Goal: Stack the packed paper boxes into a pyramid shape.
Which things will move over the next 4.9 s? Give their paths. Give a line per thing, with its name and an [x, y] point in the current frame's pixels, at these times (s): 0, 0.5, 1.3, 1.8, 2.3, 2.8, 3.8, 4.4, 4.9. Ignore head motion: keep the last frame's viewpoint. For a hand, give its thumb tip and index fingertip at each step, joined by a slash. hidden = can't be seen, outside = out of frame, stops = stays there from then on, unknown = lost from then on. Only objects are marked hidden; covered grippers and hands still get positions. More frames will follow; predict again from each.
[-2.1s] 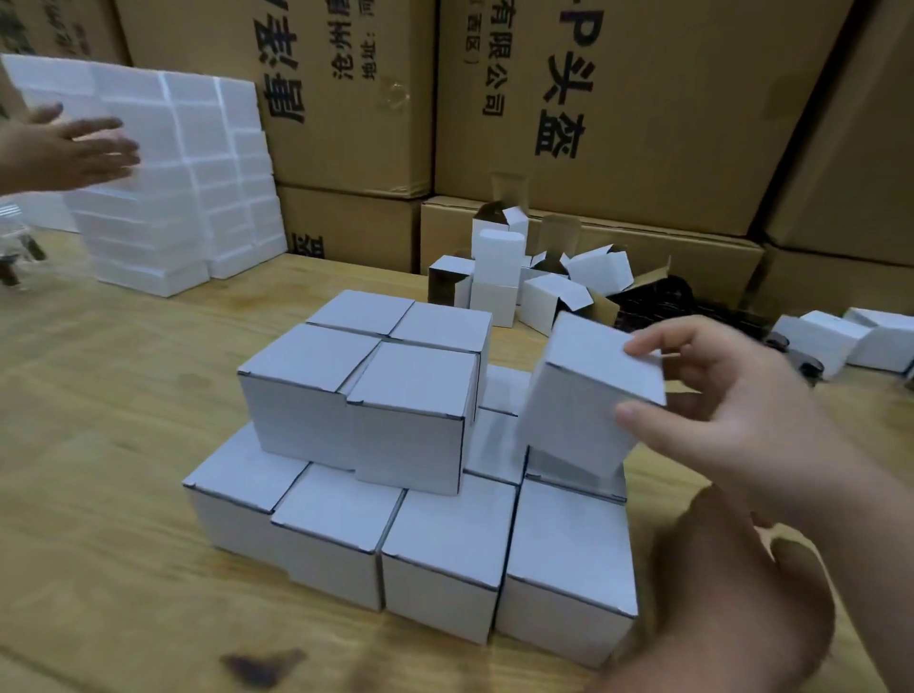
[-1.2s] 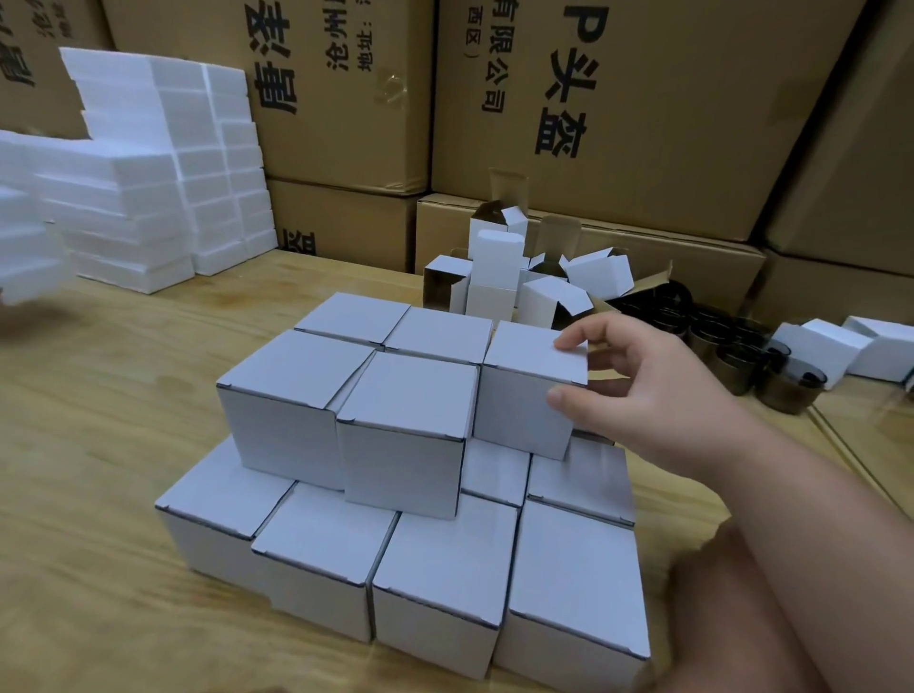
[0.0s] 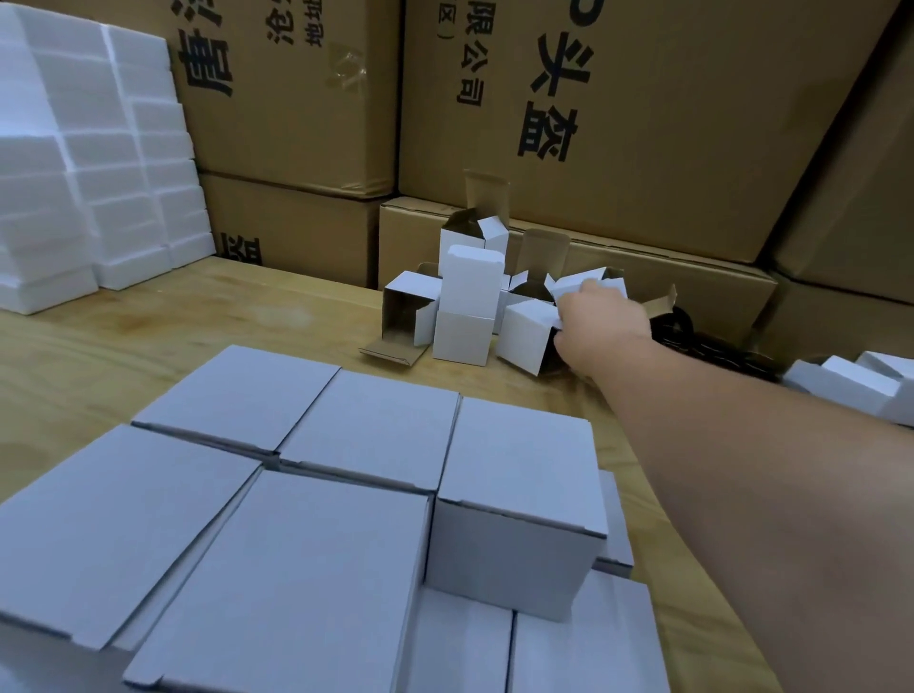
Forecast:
dark glass cup with brown sleeve: [822, 445] [822, 445] [822, 445] [822, 445] [822, 445] [826, 479] outside outside outside

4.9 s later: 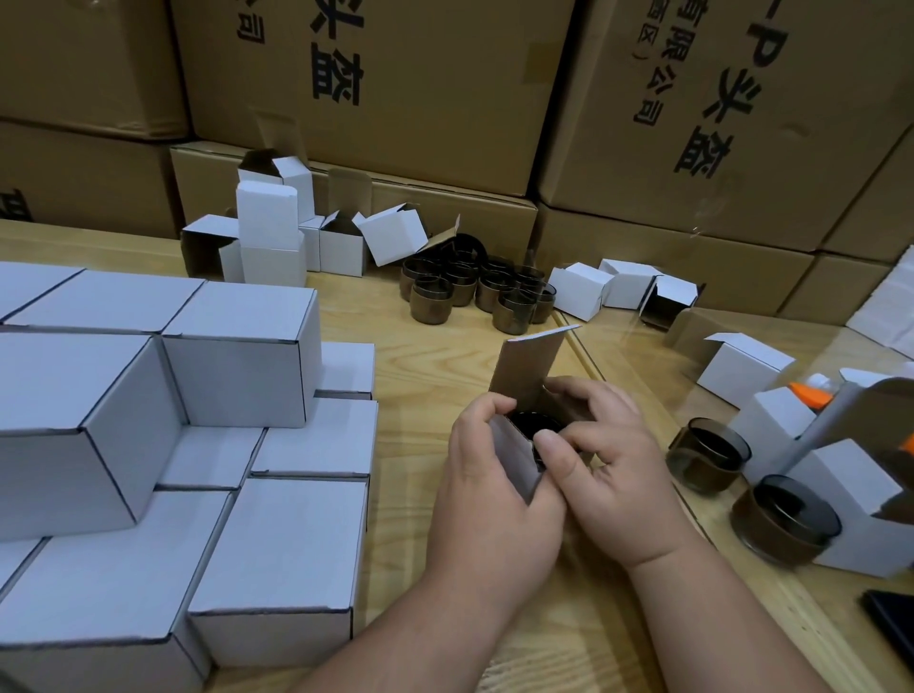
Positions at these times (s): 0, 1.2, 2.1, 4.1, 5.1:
white paper box: [528, 443] [549, 457] [546, 453] hidden [209, 412]
left hand: [564, 456]/[521, 407] [535, 439]/[510, 363] [530, 432]/[511, 391] unknown
right hand: [541, 433]/[535, 462] [574, 432]/[559, 394] [568, 415]/[553, 391] unknown

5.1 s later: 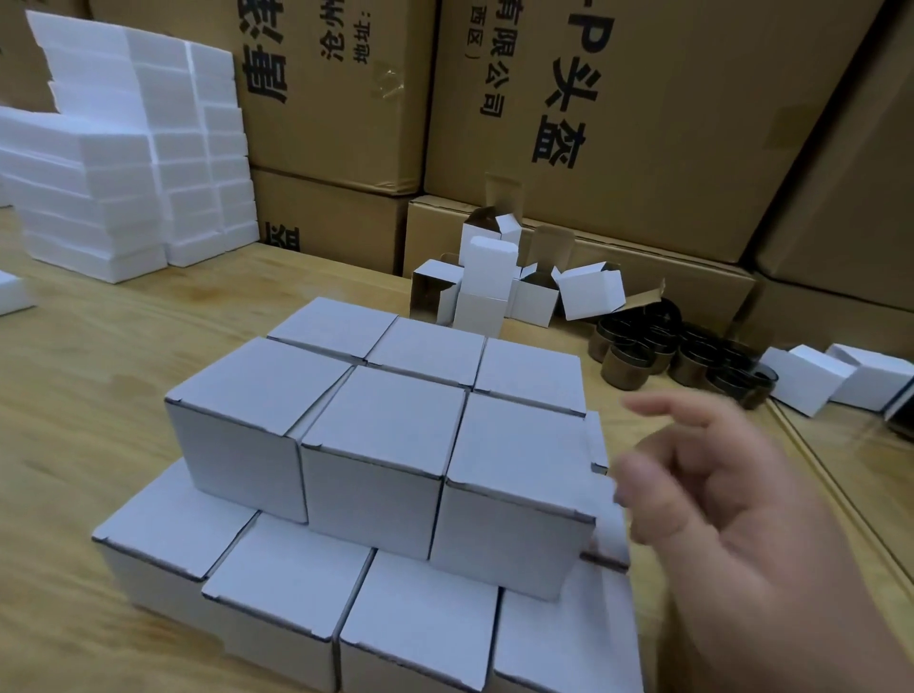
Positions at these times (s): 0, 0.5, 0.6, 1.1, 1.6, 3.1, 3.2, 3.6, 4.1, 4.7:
white paper box: [484, 294] [484, 294] [484, 294] hidden hidden [884, 585] [888, 582] [847, 566] [805, 551] [819, 547]
dark glass cup with brown sleeve: [728, 387] [728, 387] [728, 387] [728, 387] [728, 387] [728, 387] [728, 387] [728, 387] [745, 416] outside

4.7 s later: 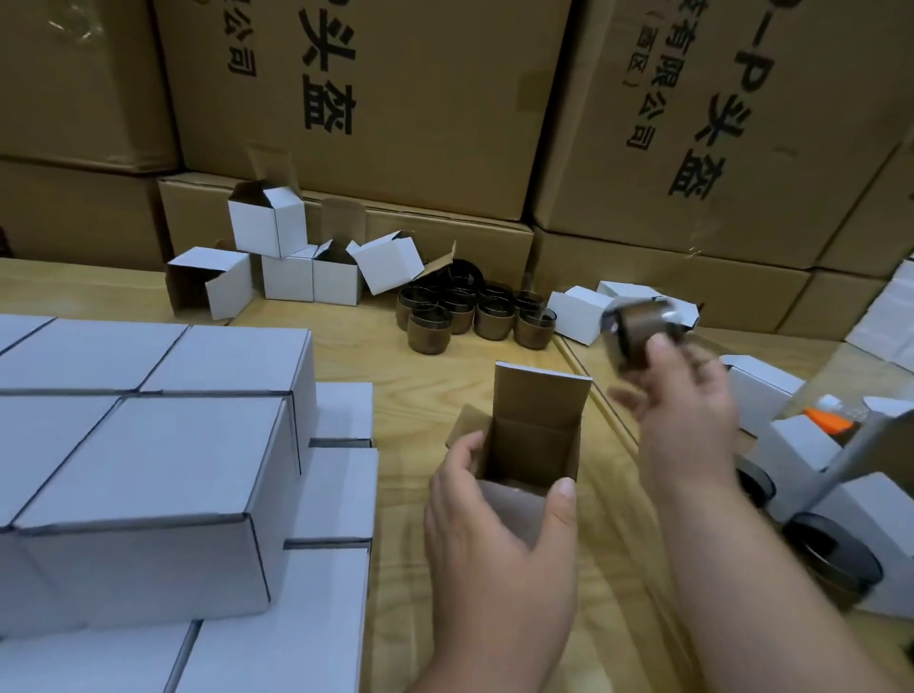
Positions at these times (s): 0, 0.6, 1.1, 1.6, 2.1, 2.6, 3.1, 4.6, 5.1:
white paper box: [526, 464] [527, 485] [529, 480] [525, 484] [528, 482] [527, 481] [535, 479] [533, 480] hidden
dark glass cup with brown sleeve: [641, 334] [522, 412] [549, 408] [538, 466] [538, 483] [543, 487] [549, 482] hidden hidden
left hand: [587, 503]/[505, 432] [594, 506]/[519, 440] [596, 515]/[499, 428] [585, 500]/[489, 429] [581, 501]/[490, 426] [579, 504]/[476, 419] [586, 510]/[544, 467] [601, 518]/[494, 433] unknown
right hand: [655, 341]/[661, 349] [497, 418]/[511, 397] [522, 430]/[553, 410] [509, 474]/[536, 472] [537, 421]/[543, 442] [545, 439]/[569, 345] [571, 367]/[569, 400] [534, 526]/[535, 456] unknown

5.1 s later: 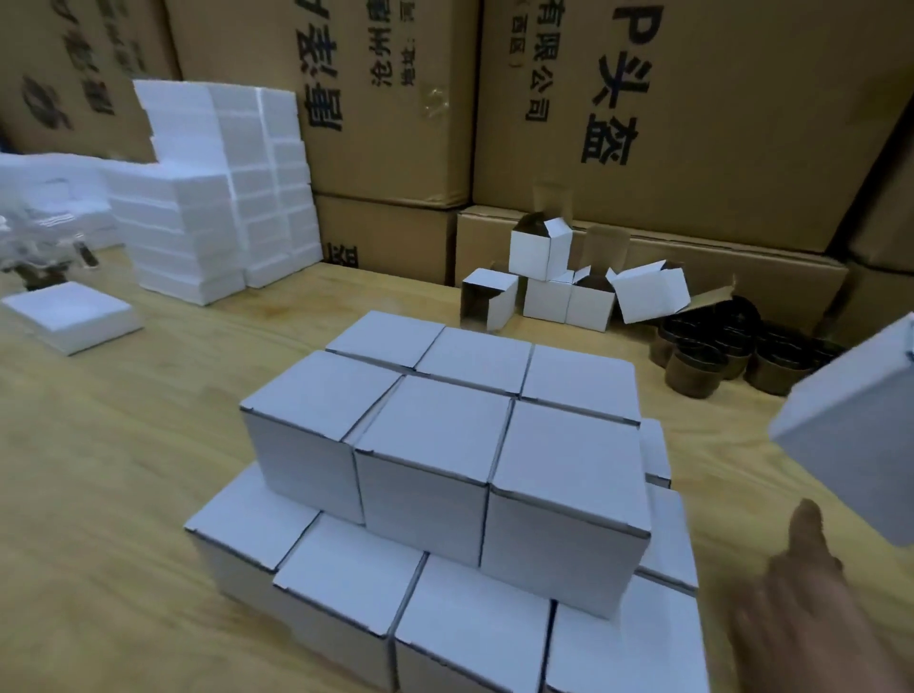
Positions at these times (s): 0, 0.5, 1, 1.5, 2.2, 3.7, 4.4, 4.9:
white paper box: [488, 300] [488, 300] [488, 300] [488, 300] hidden hidden outside outside

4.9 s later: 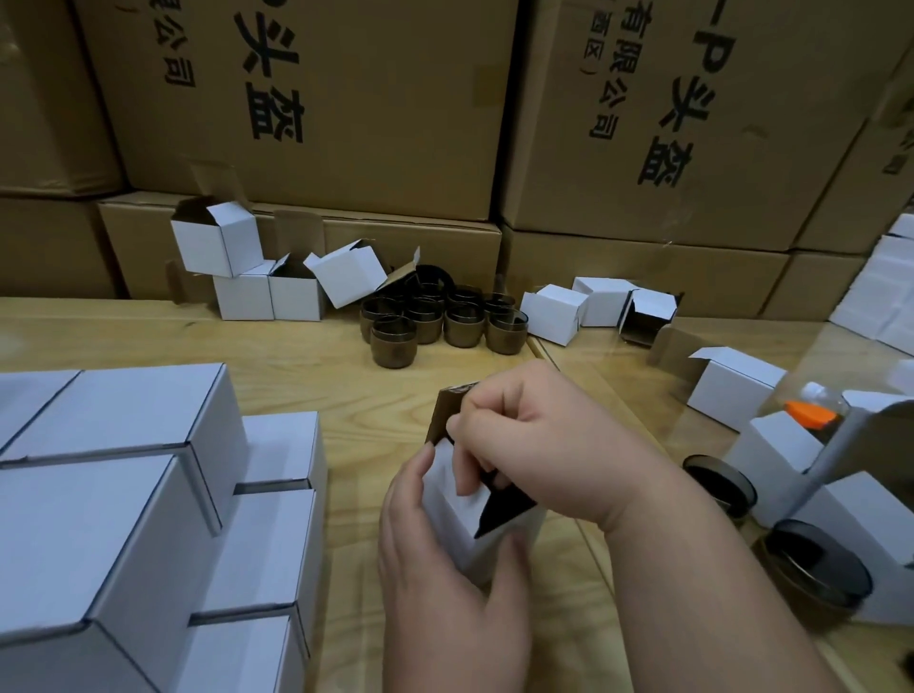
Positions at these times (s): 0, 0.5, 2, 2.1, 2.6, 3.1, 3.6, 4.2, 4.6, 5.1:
white paper box: [478, 507] [492, 511] [457, 487] [457, 488] [459, 489] [461, 490] [468, 485] [453, 504] [462, 495] [476, 494]
dark glass cup with brown sleeve: [393, 342] [393, 342] [393, 342] [393, 342] [441, 354] [506, 370] [590, 408] [484, 455] [471, 485] hidden
left hand: [522, 543]/[438, 453] [554, 548]/[472, 449] [516, 523]/[386, 454] unknown
right hand: [451, 422]/[464, 480] [476, 414]/[479, 459] unknown

